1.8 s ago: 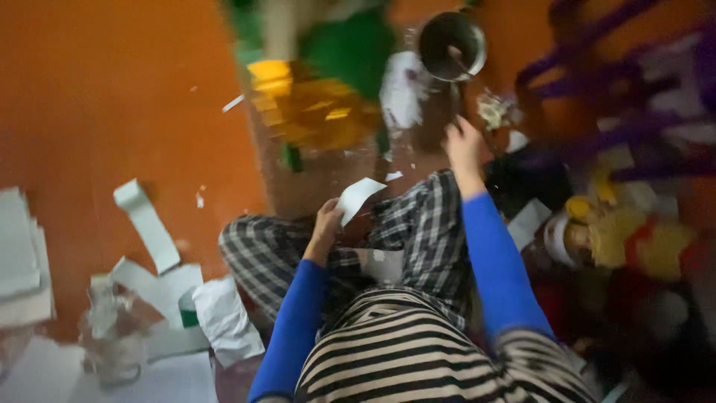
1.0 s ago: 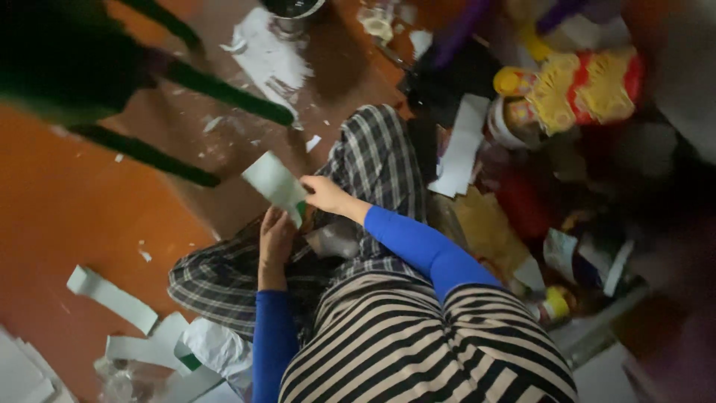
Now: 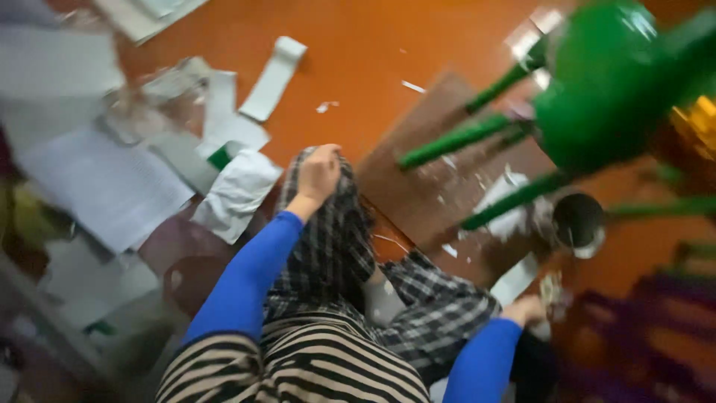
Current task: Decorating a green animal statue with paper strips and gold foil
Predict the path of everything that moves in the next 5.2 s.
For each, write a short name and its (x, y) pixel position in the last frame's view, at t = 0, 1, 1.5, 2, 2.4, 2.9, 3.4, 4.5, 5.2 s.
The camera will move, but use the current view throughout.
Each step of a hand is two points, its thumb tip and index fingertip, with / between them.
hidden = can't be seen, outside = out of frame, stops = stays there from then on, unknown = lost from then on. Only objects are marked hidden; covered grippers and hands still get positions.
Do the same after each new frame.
zigzag-edged white paper strip with green back: (188, 160) (188, 160) (188, 160) (212, 164) (226, 163) (232, 163) (345, 150) (374, 208) (380, 257)
left hand: (335, 155)/(341, 148) (334, 144)/(334, 137) (205, 182)/(185, 179) (231, 172)/(219, 177) (234, 167)/(226, 166) (234, 145)/(212, 141) (333, 172)/(333, 139) (380, 203)/(382, 189) (399, 219)/(430, 228)
right hand: (529, 308)/(526, 306) (403, 238)/(402, 235) (398, 236)/(397, 231) (394, 236)/(394, 231) (393, 234)/(393, 229) (392, 231)/(391, 226) (401, 227)/(386, 219) (424, 226)/(427, 206) (416, 244)/(414, 244)

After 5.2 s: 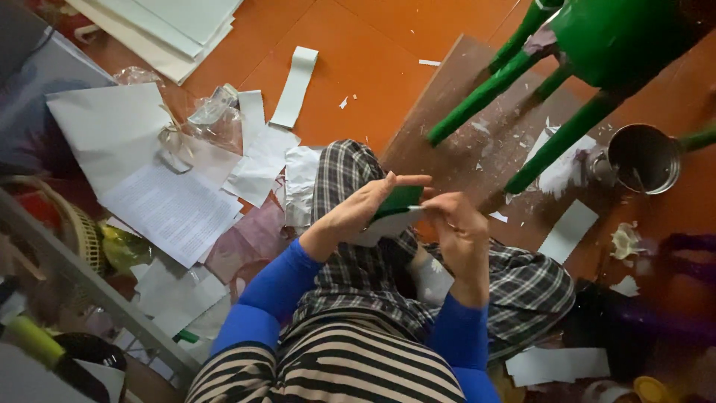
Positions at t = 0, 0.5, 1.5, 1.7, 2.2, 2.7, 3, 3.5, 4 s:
zigzag-edged white paper strip with green back: (389, 217) (393, 224) (386, 195) (382, 202) (382, 212) (389, 217) (392, 216) (407, 220) (410, 219)
black-handled pinking shears: hidden hidden hidden hidden hidden (606, 284) (584, 300) hidden hidden
left hand: (398, 175)/(436, 181) (405, 177)/(446, 173) (402, 168)/(402, 165) (400, 161)/(401, 157) (400, 168)/(396, 170) (399, 174)/(401, 174) (403, 173)/(403, 175) (423, 178)/(427, 183) (427, 177)/(431, 180)
right hand: (424, 200)/(422, 200) (420, 196)/(422, 187) (364, 266)/(367, 268) (355, 276)/(359, 277) (410, 257)/(405, 243) (587, 294)/(585, 293) (555, 318)/(563, 318) (584, 298)/(606, 304) (595, 264)/(594, 273)

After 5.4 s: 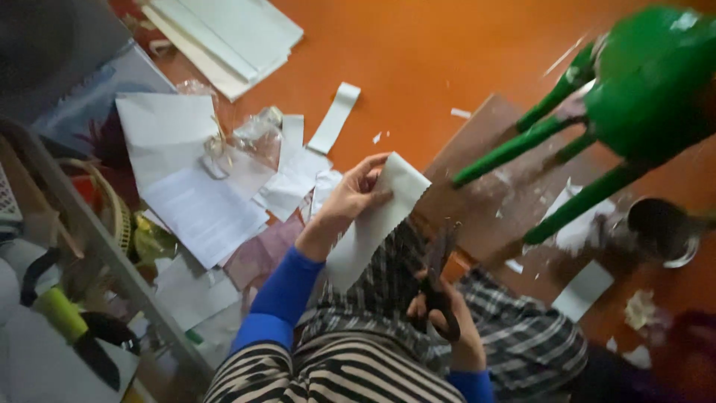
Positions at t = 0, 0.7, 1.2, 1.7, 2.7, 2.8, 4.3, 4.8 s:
zigzag-edged white paper strip with green back: (378, 218) (390, 225) (386, 235) (382, 232) (401, 243) (415, 244) (384, 210) (378, 210)
black-handled pinking shears: (437, 280) (426, 281) (430, 295) (425, 293) (482, 249) (481, 238) (425, 258) (429, 259)
left hand: (392, 191)/(394, 159) (396, 209)/(405, 178) (398, 227)/(419, 204) (394, 220)/(419, 198) (415, 228)/(432, 208) (429, 234)/(446, 214) (360, 186)/(381, 174) (340, 189)/(361, 174)
right hand: (431, 309)/(420, 273) (414, 308)/(408, 266) (450, 309)/(402, 271) (438, 295)/(409, 264) (453, 262)/(473, 226) (454, 249)/(482, 213) (413, 302)/(414, 252) (417, 303)/(416, 252)

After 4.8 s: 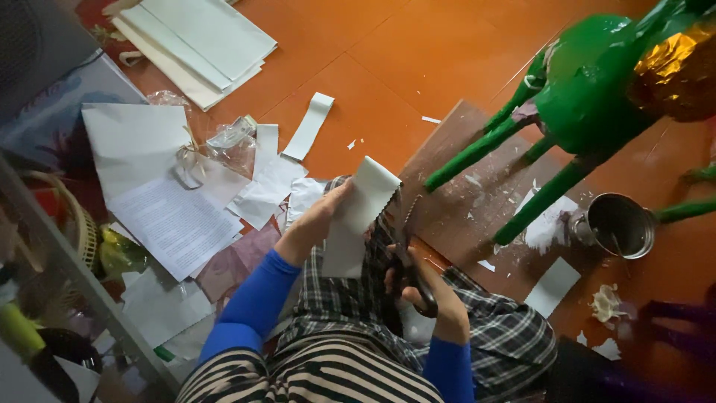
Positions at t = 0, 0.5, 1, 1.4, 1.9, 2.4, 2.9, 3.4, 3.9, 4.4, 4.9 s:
zigzag-edged white paper strip with green back: (358, 215) (354, 226) (350, 233) (365, 239) (405, 252) (397, 253) (412, 261) (432, 297) (469, 275) (478, 269) (469, 269)
black-handled pinking shears: (406, 257) (403, 263) (399, 261) (435, 260) (577, 364) (575, 319) (582, 331) stops
left hand: (319, 195)/(340, 180) (356, 224)/(364, 222) (352, 231)/(367, 227) (381, 230)/(393, 221) (417, 233)/(413, 232) (417, 234)/(407, 228) (435, 239)/(425, 230) (467, 287)/(464, 285) (443, 279)/(451, 272) (450, 261)/(449, 260) (443, 254)/(444, 258)
right hand: (398, 303)/(395, 253) (418, 301)/(394, 254) (417, 288)/(389, 249) (443, 278)/(424, 247) (573, 359)/(563, 353) (560, 302)/(582, 313) (574, 325)/(584, 324) (470, 270)/(464, 269) (508, 272)/(522, 274) (520, 278)/(521, 278) (546, 289)/(532, 286)

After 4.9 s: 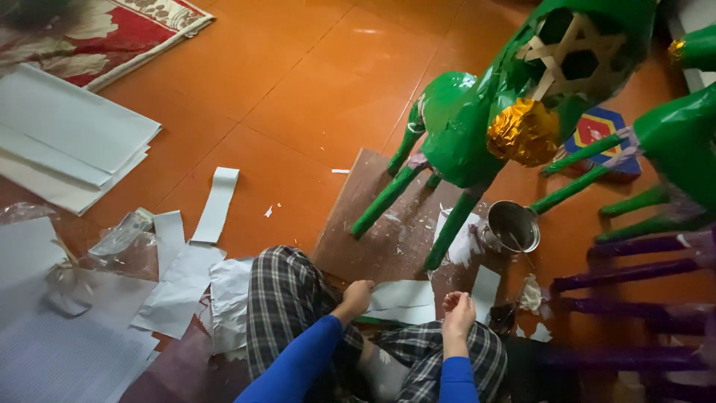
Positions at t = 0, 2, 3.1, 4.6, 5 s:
zigzag-edged white paper strip with green back: (399, 296) (388, 289) (357, 263) (355, 266) (356, 271)
left hand: (373, 289)/(374, 293) (358, 285)/(364, 284) (338, 281)/(343, 277) (341, 283)/(343, 280) (344, 288)/(345, 279)
right hand: (467, 292)/(455, 294) (498, 274)/(514, 275) (515, 274)/(506, 267) (485, 264)/(484, 256) (500, 273)/(504, 261)

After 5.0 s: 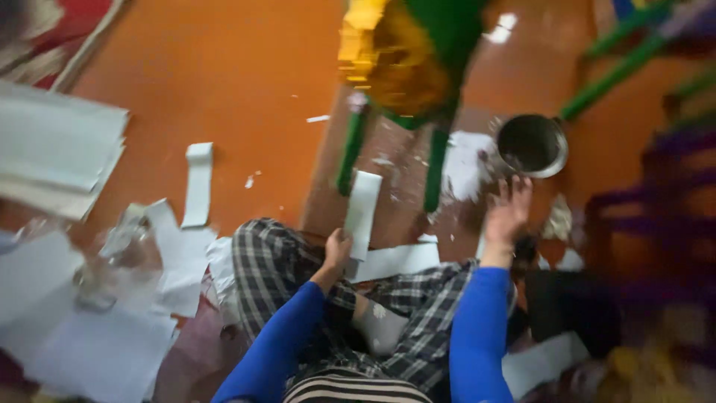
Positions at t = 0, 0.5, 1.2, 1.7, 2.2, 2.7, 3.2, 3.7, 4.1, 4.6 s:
zigzag-edged white paper strip with green back: (361, 215) (359, 211) (361, 211) (367, 212) (372, 211) (374, 207) (371, 209) (377, 213) (382, 217) (383, 215)
thin glue applicator stick: (527, 163) (527, 163) (513, 164) (493, 170) (494, 173) (509, 192) (388, 222) (389, 218) (385, 211) (378, 234)
left hand: (352, 235)/(352, 225) (352, 231)/(347, 223) (354, 230)/(351, 223) (362, 230)/(357, 222) (360, 233)/(362, 227) (365, 228)/(368, 221) (367, 230)/(368, 225) (372, 236)/(370, 229) (381, 243)/(378, 229) (382, 239)/(386, 236)
right hand: (524, 193)/(530, 177) (510, 176)/(512, 163) (499, 194)/(509, 178) (489, 188)/(501, 178) (505, 191)/(503, 182) (503, 215)/(495, 216) (422, 239)/(407, 246) (413, 251)/(416, 244) (409, 241)/(405, 228) (402, 270)/(401, 256)

